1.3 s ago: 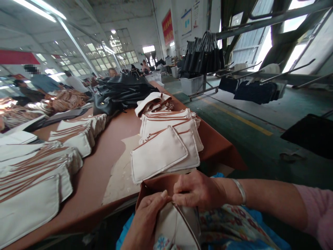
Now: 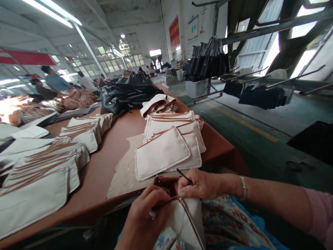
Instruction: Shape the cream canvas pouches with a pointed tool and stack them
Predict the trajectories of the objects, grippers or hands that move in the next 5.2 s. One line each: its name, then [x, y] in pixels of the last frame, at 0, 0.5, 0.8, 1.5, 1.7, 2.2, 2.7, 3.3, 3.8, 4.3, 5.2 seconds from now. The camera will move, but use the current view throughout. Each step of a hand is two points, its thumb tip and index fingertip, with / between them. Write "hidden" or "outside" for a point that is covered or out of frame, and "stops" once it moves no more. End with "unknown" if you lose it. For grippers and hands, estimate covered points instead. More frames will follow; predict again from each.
thin dark pointed tool: [185, 177] [183, 177] [183, 179] [192, 175] [185, 175] [166, 177] [176, 171] [176, 173] [174, 175] [186, 194] [182, 194]
cream canvas pouch with brown trim: [182, 219] [186, 219] [184, 220] [182, 217] [182, 215] [164, 236] [171, 222] [176, 217] [175, 219] [171, 222] [176, 221]
left hand: [171, 204]/[172, 208] [172, 211]/[179, 215] [173, 200]/[173, 209] unknown
right hand: [180, 199]/[183, 202] [180, 201]/[177, 203] [181, 202]/[179, 206] [183, 192]/[186, 196] [178, 178]/[178, 178] [159, 205]/[158, 203] [173, 188]/[167, 182] [171, 191]/[173, 193] [173, 198]/[171, 197] [176, 202]/[174, 207] [174, 204]/[180, 205]

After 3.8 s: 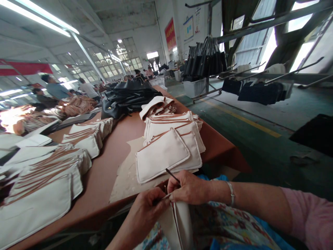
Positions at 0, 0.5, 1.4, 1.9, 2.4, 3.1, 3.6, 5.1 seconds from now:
thin dark pointed tool: [173, 176] [185, 196] [181, 195] [178, 178] [178, 179] [178, 184] [179, 190] hidden
cream canvas pouch with brown trim: [175, 221] [171, 224] [176, 223] [176, 224] [180, 225] [185, 227] [185, 229] hidden
left hand: [175, 200]/[167, 209] [164, 195]/[168, 208] [173, 203]/[168, 217] [165, 209]/[160, 201] [162, 205]/[168, 203] [168, 216]/[168, 226] [174, 208]/[167, 228] unknown
right hand: [173, 200]/[171, 199] [175, 204]/[173, 209] [173, 206]/[179, 207] [171, 202]/[173, 208] [172, 201]/[176, 209] [179, 209]/[177, 211] [182, 210]/[180, 216] unknown

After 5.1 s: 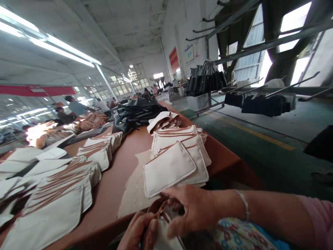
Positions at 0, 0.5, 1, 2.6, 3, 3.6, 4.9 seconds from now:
thin dark pointed tool: hidden [128, 179] hidden [180, 142] [166, 177] [178, 200] [181, 190]
cream canvas pouch with brown trim: [169, 168] [169, 168] [165, 165] outside outside [168, 248] [181, 223]

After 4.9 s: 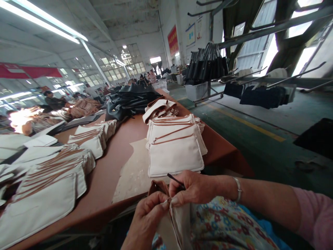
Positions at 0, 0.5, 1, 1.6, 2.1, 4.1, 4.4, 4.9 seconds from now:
thin dark pointed tool: [176, 181] [171, 179] [170, 179] [178, 188] [186, 200] hidden [172, 170] [168, 185]
cream canvas pouch with brown trim: [175, 221] [175, 226] [173, 230] [169, 233] [175, 234] [164, 249] [160, 237] [175, 241]
left hand: [171, 202]/[169, 210] [169, 206]/[166, 216] [169, 205]/[165, 215] [163, 200]/[164, 221] [172, 208]/[164, 225] [154, 221]/[147, 242] [132, 249]/[134, 240] [169, 233]/[163, 227]
right hand: [174, 208]/[175, 201] [166, 205]/[174, 202] [171, 210]/[170, 205] [174, 205]/[172, 210] [180, 213]/[176, 211] [163, 248]/[160, 222] [168, 198]/[167, 193] [171, 211]/[160, 203]

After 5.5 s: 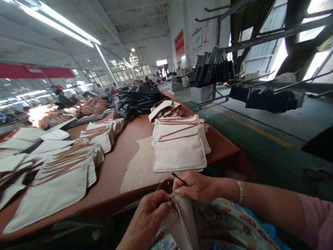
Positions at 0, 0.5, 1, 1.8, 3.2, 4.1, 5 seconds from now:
thin dark pointed tool: [180, 179] [178, 177] [182, 180] [187, 179] [187, 176] hidden hidden
cream canvas pouch with brown trim: [181, 219] [184, 221] [185, 220] [186, 221] [188, 207] hidden hidden
left hand: [172, 203]/[173, 211] [174, 200]/[173, 207] [176, 195]/[173, 202] [185, 199]/[180, 210] [188, 195]/[179, 209] unknown
right hand: [178, 195]/[180, 199] [180, 201]/[178, 203] [180, 199]/[180, 203] [182, 198]/[180, 199] [187, 195]/[190, 198] [159, 201]/[155, 192] [180, 111]/[181, 115]

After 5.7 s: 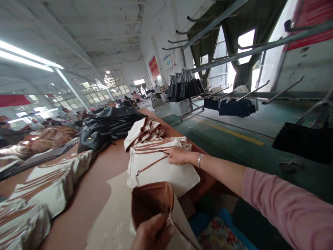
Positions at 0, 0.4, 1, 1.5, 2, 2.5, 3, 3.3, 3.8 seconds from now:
thin dark pointed tool: [165, 153] [160, 162] outside outside outside [164, 231] outside outside outside
cream canvas pouch with brown trim: [162, 219] outside hidden outside outside outside outside outside outside
right hand: [169, 162]/[169, 159] [164, 174]/[161, 171] outside outside outside outside outside outside outside

